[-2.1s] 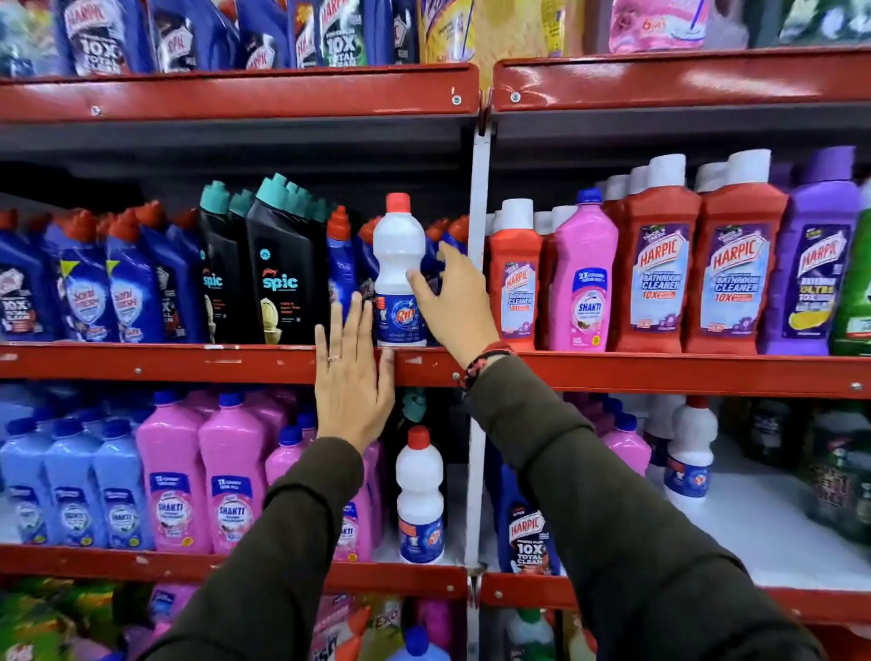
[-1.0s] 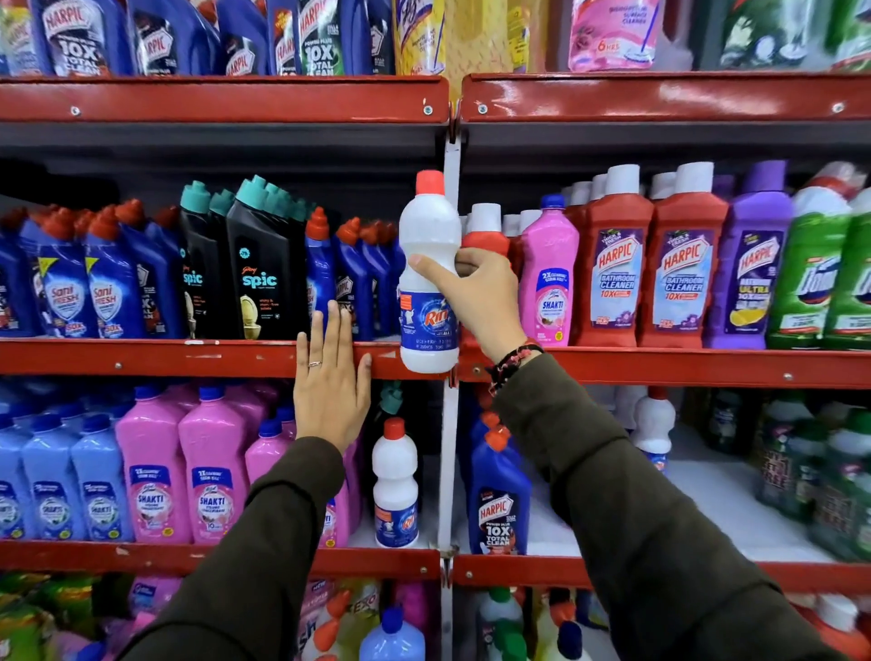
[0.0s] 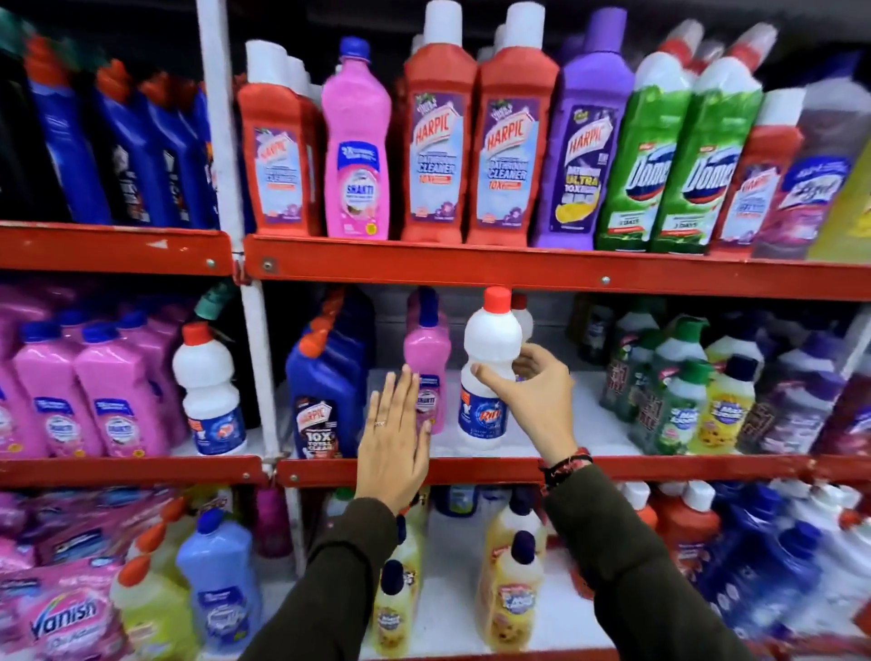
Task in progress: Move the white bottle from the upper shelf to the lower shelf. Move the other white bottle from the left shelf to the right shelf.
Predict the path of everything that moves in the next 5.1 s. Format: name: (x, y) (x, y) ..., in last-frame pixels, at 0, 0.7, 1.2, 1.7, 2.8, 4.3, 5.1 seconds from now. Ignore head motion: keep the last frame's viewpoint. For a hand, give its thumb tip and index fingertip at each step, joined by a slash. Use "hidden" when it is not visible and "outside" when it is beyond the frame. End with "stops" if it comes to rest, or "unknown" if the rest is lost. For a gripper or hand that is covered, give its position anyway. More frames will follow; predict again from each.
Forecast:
white bottle with red cap: (490, 364) (519, 363) (509, 363) stops
white bottle with red cap: (208, 390) (208, 390) (208, 390) (208, 390) (184, 377) (533, 384) (504, 388)
left hand: (423, 421)/(412, 373) (411, 435)/(396, 399) (416, 436)/(401, 395) (275, 433)/(259, 384) (196, 457)/(188, 420) (418, 446)/(405, 409) (425, 440)/(408, 395)
right hand: (478, 371)/(500, 352) (508, 368)/(532, 355) (508, 377)/(547, 351) (332, 409)/(340, 380) (185, 380)/(227, 353) (517, 390)/(539, 372) (518, 386)/(560, 345)

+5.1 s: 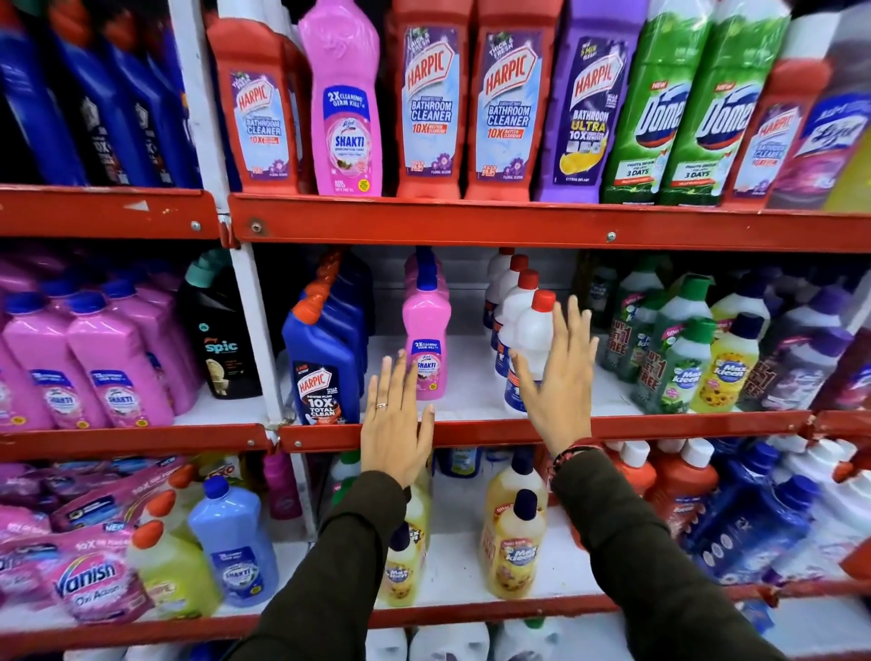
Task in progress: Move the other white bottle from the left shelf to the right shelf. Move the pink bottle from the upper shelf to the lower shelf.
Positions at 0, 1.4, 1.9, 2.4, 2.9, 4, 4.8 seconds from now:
pink bottle with blue cap: (343, 98) (336, 83) (386, 90) (437, 260) (431, 348) (428, 357) (428, 357)
left hand: (427, 404)/(409, 360) (303, 209)/(265, 149) (304, 215)/(265, 154) (376, 343)/(357, 288) (407, 408)/(395, 365) (396, 412)/(388, 363) (306, 390)/(288, 371)
right hand: (520, 348)/(563, 306) (331, 70)/(364, 55) (387, 71)/(397, 65) (445, 260)/(456, 233) (436, 354)/(448, 329) (444, 360)/(462, 329) (348, 397)/(352, 379)

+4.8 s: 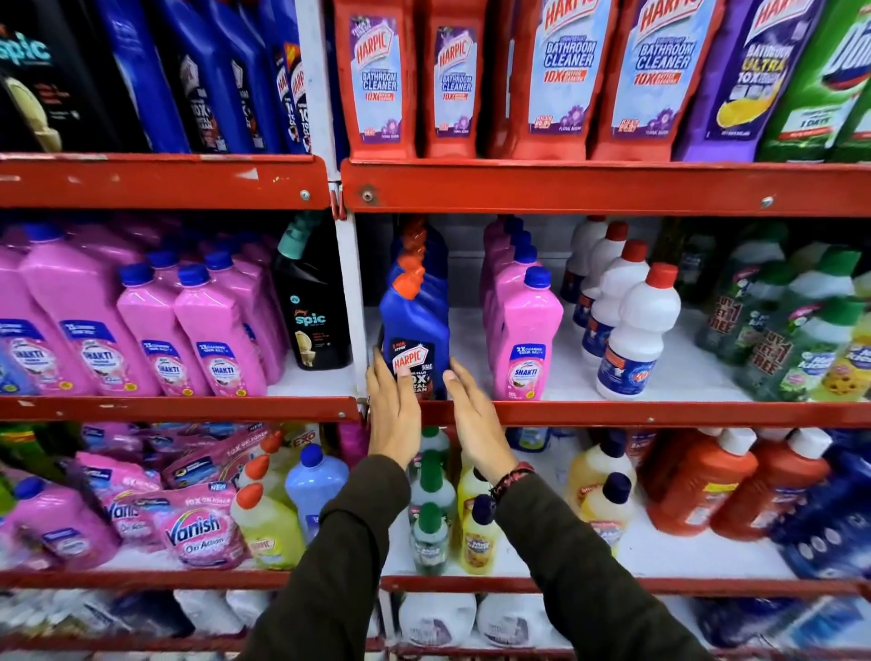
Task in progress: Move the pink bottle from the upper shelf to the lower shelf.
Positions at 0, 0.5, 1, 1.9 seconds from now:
left hand: (401, 366)/(378, 345) (509, 374)/(494, 349) (521, 371)/(494, 346) (628, 363)/(612, 349)
right hand: (446, 375)/(445, 355) (553, 371)/(548, 355) (550, 374)/(542, 358) (686, 360)/(650, 365)

